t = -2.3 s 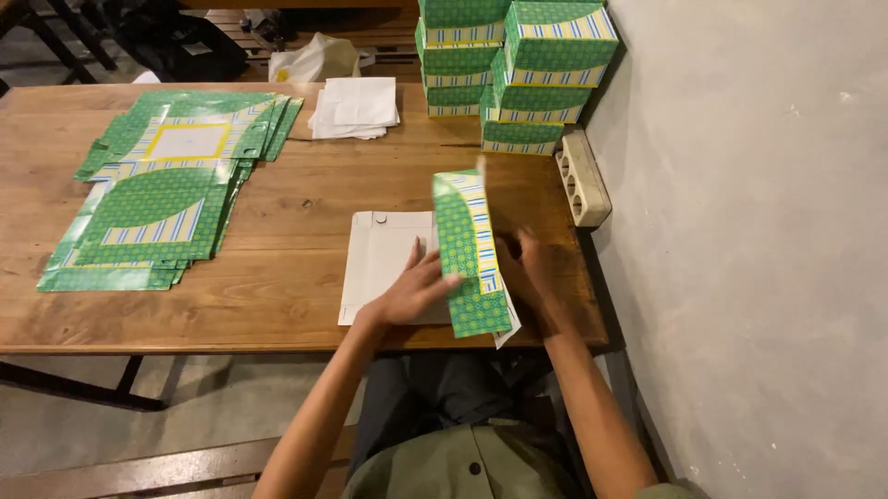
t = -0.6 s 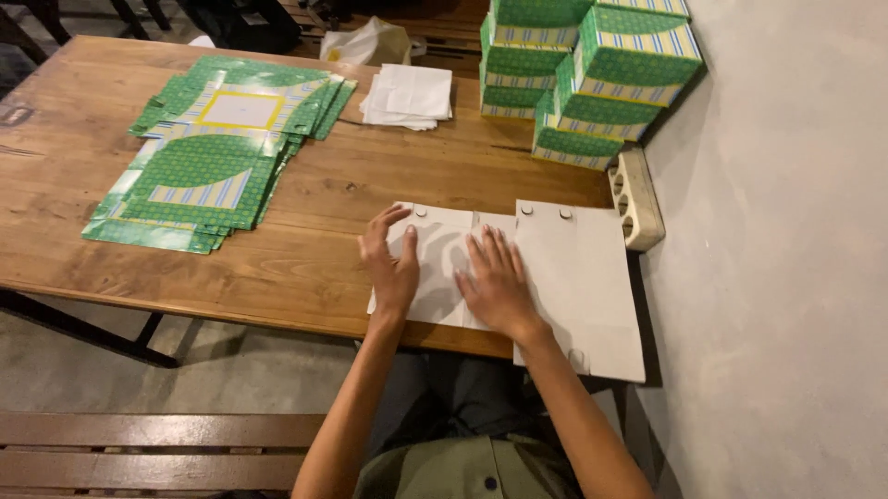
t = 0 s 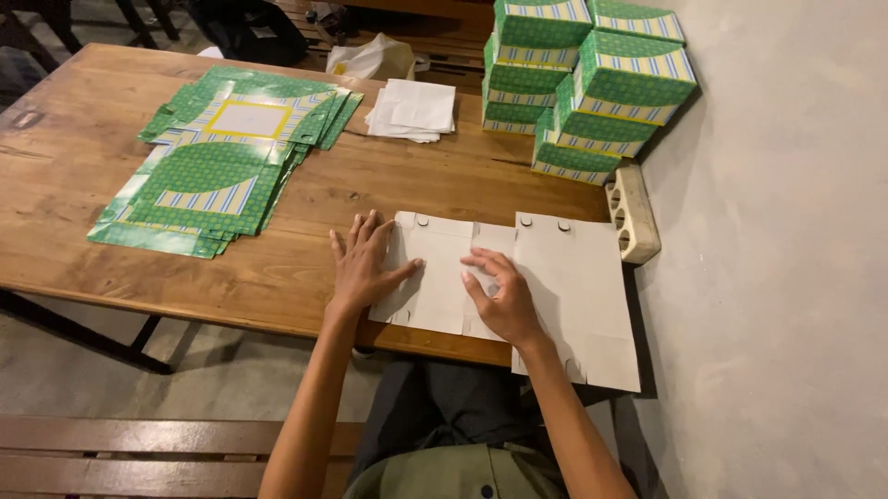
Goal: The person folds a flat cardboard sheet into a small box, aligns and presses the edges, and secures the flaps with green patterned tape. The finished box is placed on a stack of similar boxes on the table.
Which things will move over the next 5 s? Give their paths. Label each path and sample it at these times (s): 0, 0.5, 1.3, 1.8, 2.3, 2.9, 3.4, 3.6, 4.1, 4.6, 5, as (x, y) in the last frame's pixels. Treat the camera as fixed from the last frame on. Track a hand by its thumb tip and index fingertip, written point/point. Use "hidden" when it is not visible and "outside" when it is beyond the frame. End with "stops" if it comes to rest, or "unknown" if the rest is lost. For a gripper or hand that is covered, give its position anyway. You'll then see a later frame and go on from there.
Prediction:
green patterned cardboard box blank with white inside: (502, 288) (500, 290) (502, 288) (503, 287) (507, 288) (512, 293) (543, 294) stops
left hand: (421, 261)/(394, 221) (420, 263)/(400, 216) (419, 264)/(398, 215) (419, 265)/(399, 215) (419, 252)/(399, 210) (386, 240)/(407, 209) (468, 295)/(477, 267) (477, 312)/(480, 272) (485, 320)/(479, 268) (478, 300)/(462, 248) (482, 245)/(462, 208)

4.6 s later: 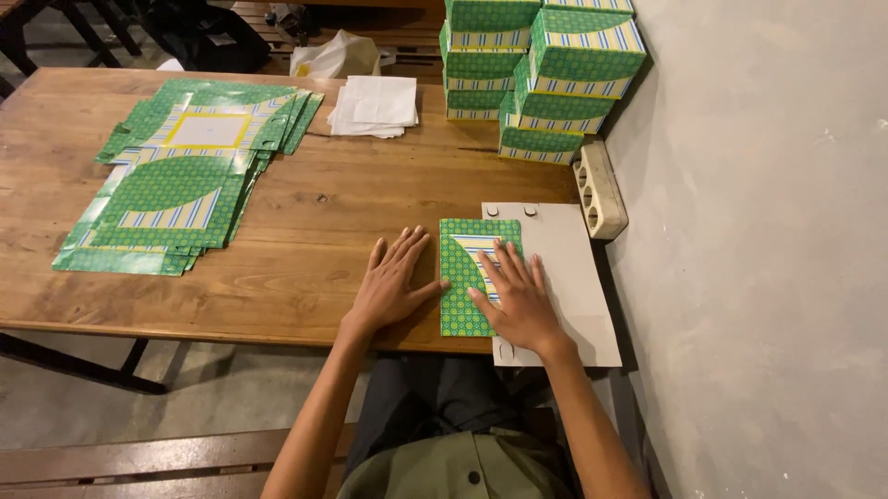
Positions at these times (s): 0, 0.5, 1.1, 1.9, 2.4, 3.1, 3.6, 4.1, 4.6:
left hand: (449, 289)/(430, 239) (451, 234)/(429, 199) (456, 306)/(435, 259) (448, 221)/(426, 190) (453, 258)/(438, 222) (459, 270)/(430, 232) (448, 223)/(425, 197) (450, 293)/(437, 257) (481, 342)/(446, 272)
right hand: (467, 291)/(477, 255) (468, 289)/(479, 252) (471, 289)/(481, 253) (469, 288)/(480, 254) (472, 290)/(480, 255) (473, 291)/(481, 256) (473, 291)/(481, 255) (475, 293)/(482, 256) (508, 275)/(522, 256)

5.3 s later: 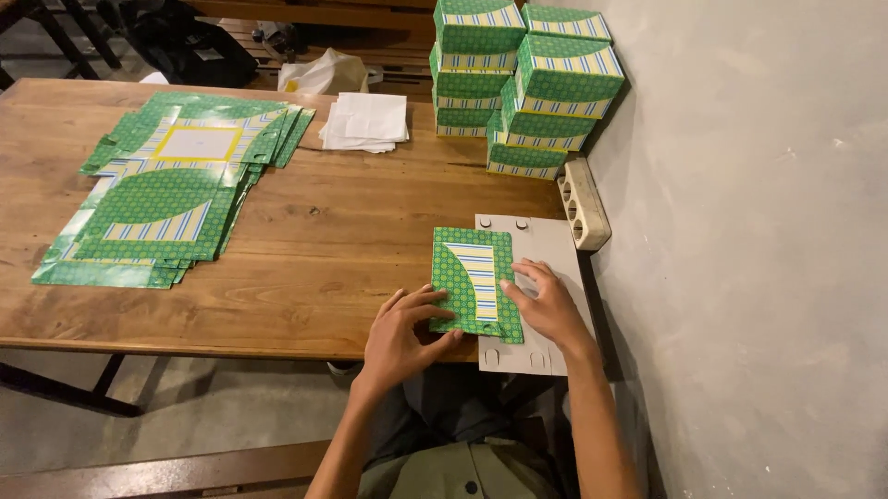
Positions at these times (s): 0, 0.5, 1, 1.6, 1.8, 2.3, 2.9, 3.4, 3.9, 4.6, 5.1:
green patterned cardboard box blank with white inside: (497, 291) (486, 293) (426, 208) (431, 305) (433, 297) (418, 276) (411, 275) (403, 277) (403, 275) (402, 267) (407, 266)
left hand: (458, 336)/(457, 319) (426, 294)/(435, 288) (400, 276)/(401, 274) (484, 336)/(476, 294) (476, 331)/(459, 275) (464, 286)/(464, 256) (393, 252)/(410, 258) (455, 294)/(457, 273) (456, 298)/(461, 268) (458, 288)/(462, 259) (439, 348)/(450, 311)
right hand: (499, 284)/(510, 269) (517, 256)/(519, 254) (455, 275)/(441, 229) (528, 291)/(531, 286) (546, 291)/(548, 288) (503, 313)/(500, 328) (487, 319)/(477, 299) (482, 310)/(475, 293) (475, 281)/(485, 248) (473, 239)/(485, 214) (473, 245)/(485, 218)

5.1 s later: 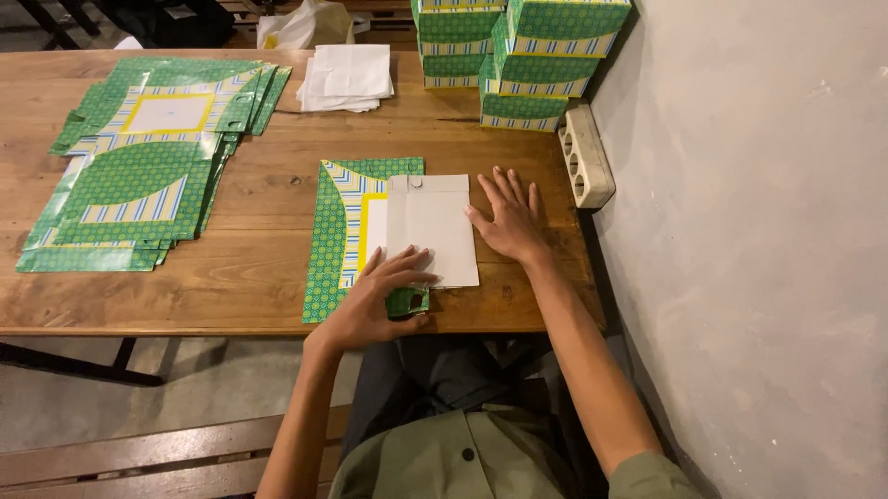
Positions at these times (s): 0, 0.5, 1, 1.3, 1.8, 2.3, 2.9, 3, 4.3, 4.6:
left hand: (429, 322)/(440, 283) (436, 322)/(439, 283) (443, 294)/(448, 235) (454, 273)/(451, 233) (453, 273)/(452, 235) (453, 272)/(450, 234) (453, 271)/(450, 234) (454, 272)/(450, 234) (439, 252)/(388, 212) (434, 246)/(417, 193)
right hand: (466, 209)/(479, 178) (467, 210)/(480, 179) (464, 243)/(474, 203) (467, 267)/(482, 226) (462, 225)/(487, 187) (461, 194)/(490, 164) (459, 253)/(485, 202) (464, 254)/(485, 203) (475, 196)/(479, 174) (481, 228)/(477, 201)

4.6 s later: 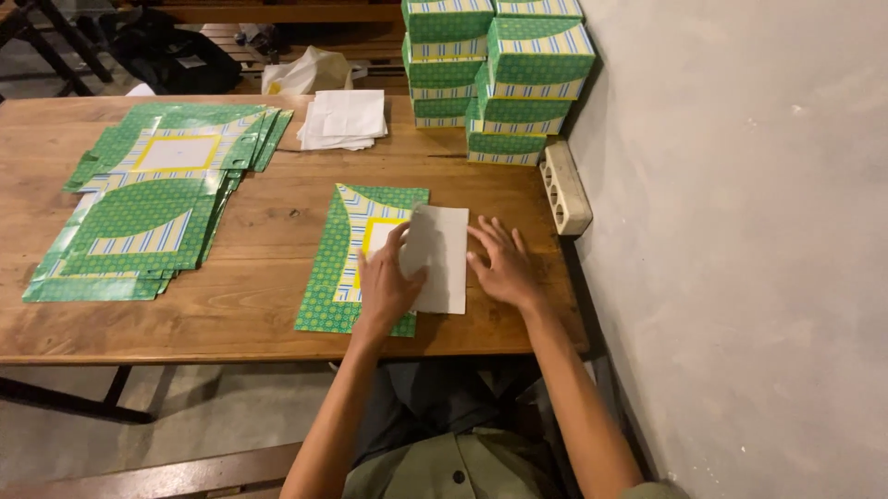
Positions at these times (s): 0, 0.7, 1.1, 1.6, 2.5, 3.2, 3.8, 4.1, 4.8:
green patterned cardboard box blank with white inside: (388, 259) (422, 160) (392, 234) (392, 249) (388, 247) (376, 244) (379, 242) (379, 242) (390, 250)
left hand: (424, 271)/(408, 222) (323, 171)/(292, 127) (281, 232)/(262, 203) (434, 317)/(429, 255) (445, 318)/(425, 250) (402, 242)/(407, 232) (429, 261)/(432, 255) (426, 259)/(426, 235) (438, 266)/(457, 257)
right hand: (468, 254)/(465, 228) (525, 223)/(521, 217) (494, 239)/(498, 234) (506, 256)/(499, 233) (472, 263)/(473, 238) (443, 312)/(442, 274) (454, 292)/(450, 290) (462, 283)/(455, 280) (469, 279)/(468, 276)

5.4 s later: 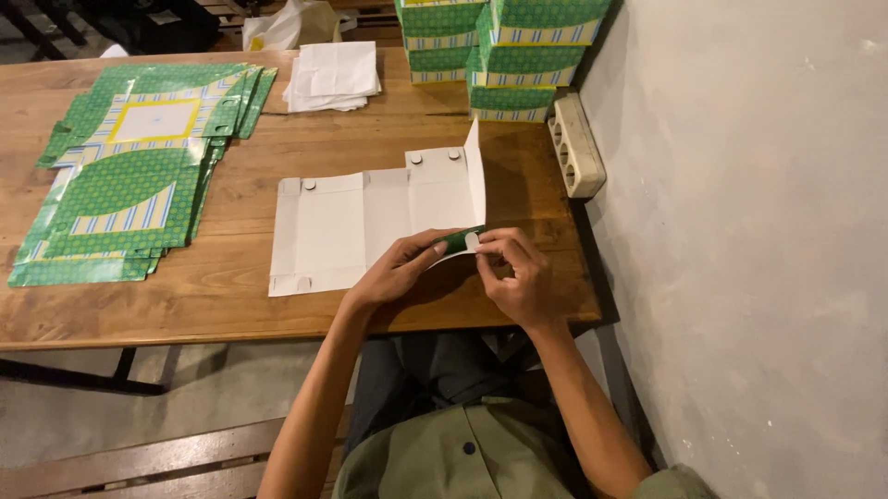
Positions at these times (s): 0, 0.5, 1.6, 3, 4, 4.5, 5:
left hand: (445, 243)/(470, 231) (444, 247)/(466, 230) (439, 247)/(459, 236) (463, 246)/(473, 233) (456, 246)/(470, 233) stops

